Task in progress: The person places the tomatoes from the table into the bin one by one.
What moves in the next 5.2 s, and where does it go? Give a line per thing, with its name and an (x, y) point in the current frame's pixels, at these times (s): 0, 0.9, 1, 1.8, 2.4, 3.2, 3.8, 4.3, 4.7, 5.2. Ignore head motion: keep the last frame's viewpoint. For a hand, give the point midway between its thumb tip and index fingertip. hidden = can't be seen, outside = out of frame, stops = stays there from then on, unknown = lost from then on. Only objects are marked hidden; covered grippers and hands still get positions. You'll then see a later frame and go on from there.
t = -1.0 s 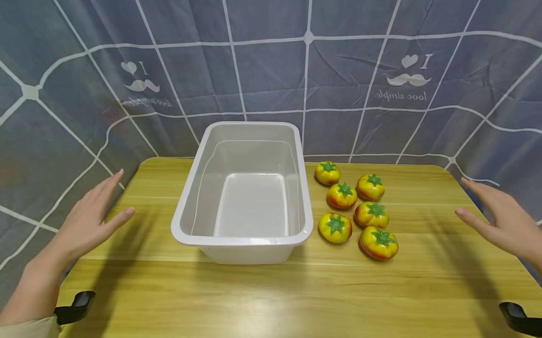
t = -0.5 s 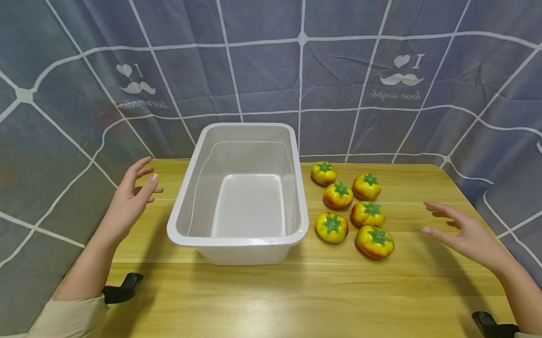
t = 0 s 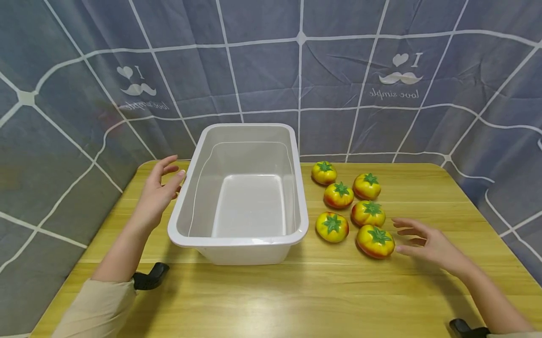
yellow-red tomato with green stem: (375, 242) (373, 241) (373, 241) (369, 228) (349, 192) (299, 163) (268, 155) (252, 148) (245, 151) (243, 144)
left hand: (176, 163) (189, 160) stops
right hand: (392, 234) (378, 240) (377, 240) (374, 227) (355, 191) (307, 162) (277, 153) (262, 146) (256, 147) (259, 142)

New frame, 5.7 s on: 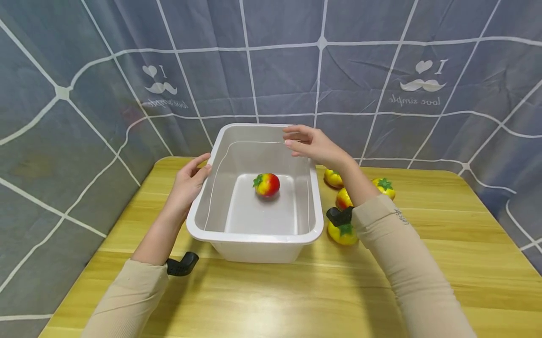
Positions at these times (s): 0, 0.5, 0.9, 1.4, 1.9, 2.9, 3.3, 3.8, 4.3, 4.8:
yellow-red tomato with green stem: (383, 217) (383, 217) (383, 217) (383, 217) (386, 219) (382, 213) (380, 200) (365, 189) (346, 167) (326, 156)
right hand: (284, 137) (329, 146) (370, 172) (390, 209) (390, 219) (381, 212) (379, 200) (367, 186) (349, 164) (329, 153)

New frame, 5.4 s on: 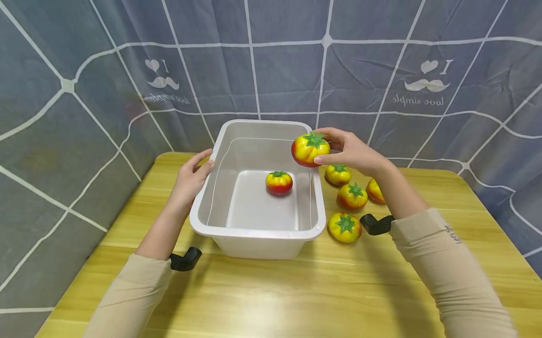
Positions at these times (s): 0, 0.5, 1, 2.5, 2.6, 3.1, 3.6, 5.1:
yellow-red tomato with green stem: (310, 149) (300, 153) (296, 156) (282, 228) stops
right hand: (311, 147) (300, 151) (297, 153) (331, 154) (340, 157) (375, 168) (390, 177) (382, 187)

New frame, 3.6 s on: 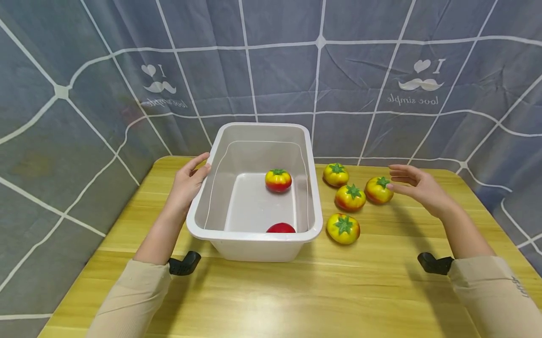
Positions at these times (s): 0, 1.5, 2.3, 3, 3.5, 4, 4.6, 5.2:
yellow-red tomato with green stem: (379, 191) (377, 192) (378, 183) (371, 168) (357, 151) (333, 146) (310, 146) (292, 156)
right hand: (386, 176) (379, 186) (380, 180) (373, 163) (359, 147) (333, 143) (312, 143) (293, 154)

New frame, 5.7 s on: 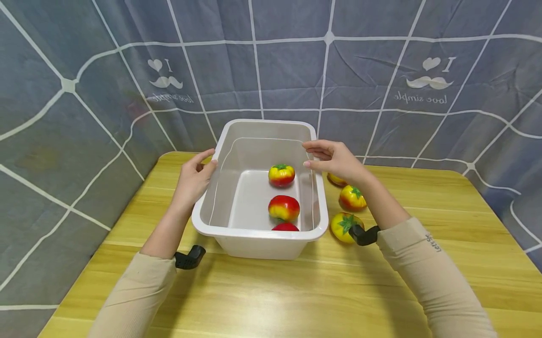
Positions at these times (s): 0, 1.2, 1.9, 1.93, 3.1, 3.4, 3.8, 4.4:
yellow-red tomato with green stem: (352, 198) (352, 198) (352, 198) (352, 198) (354, 195) (354, 190) (354, 176) (346, 149)
right hand: (301, 155) (355, 170) (359, 186) (359, 187) (355, 191) (355, 186) (356, 172) (347, 145)

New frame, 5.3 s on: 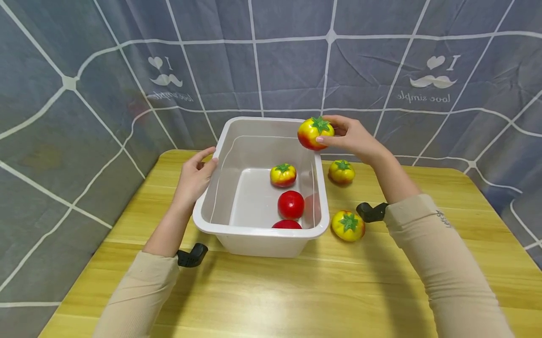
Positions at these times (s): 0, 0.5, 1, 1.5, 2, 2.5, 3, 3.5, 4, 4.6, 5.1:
yellow-red tomato with green stem: (316, 133) (301, 137) (289, 175) stops
yellow-red tomato with green stem: (348, 225) (348, 225) (348, 225) (348, 225) (348, 225) (348, 225) (347, 225) (350, 217) (355, 193) (351, 167) (339, 160)
right hand: (317, 129) (303, 133) (307, 140) (330, 151) (349, 191) (350, 217) (347, 222) (350, 214) (356, 191) (354, 163) (342, 156)

